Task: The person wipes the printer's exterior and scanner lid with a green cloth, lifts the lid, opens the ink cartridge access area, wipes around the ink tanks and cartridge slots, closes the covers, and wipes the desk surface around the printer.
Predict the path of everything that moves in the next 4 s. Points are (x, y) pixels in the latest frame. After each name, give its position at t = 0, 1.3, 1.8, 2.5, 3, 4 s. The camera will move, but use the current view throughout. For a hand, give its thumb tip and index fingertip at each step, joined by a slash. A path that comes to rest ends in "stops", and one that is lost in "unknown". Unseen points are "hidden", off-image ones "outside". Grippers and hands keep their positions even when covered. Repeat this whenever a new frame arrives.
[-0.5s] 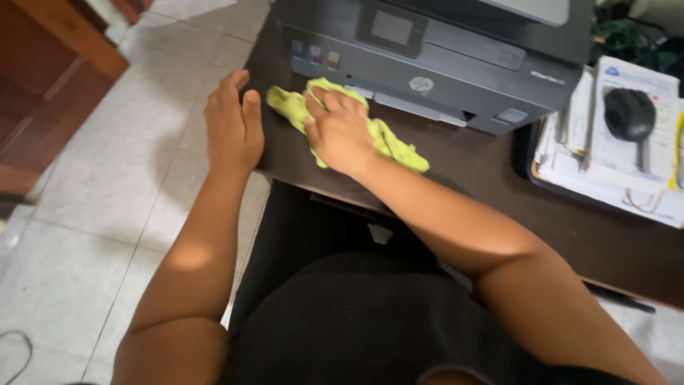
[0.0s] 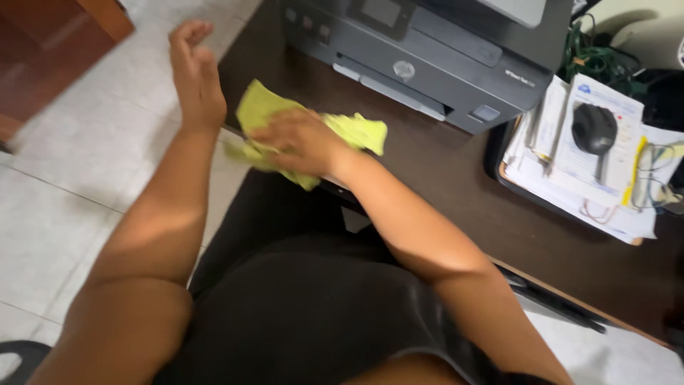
green cleaning cloth: (299, 133) (397, 120) (388, 111) (362, 93) (452, 47) (525, 119)
left hand: (208, 56)/(201, 27) (255, 62)/(240, 49) (259, 60)/(240, 40) (253, 55)/(247, 50) (266, 53)/(261, 51) (268, 53)/(259, 58)
right hand: (273, 162)/(256, 140) (395, 128)/(402, 108) (385, 110)/(387, 80) (378, 84)/(367, 72) (456, 59)/(481, 25) (534, 141)/(560, 101)

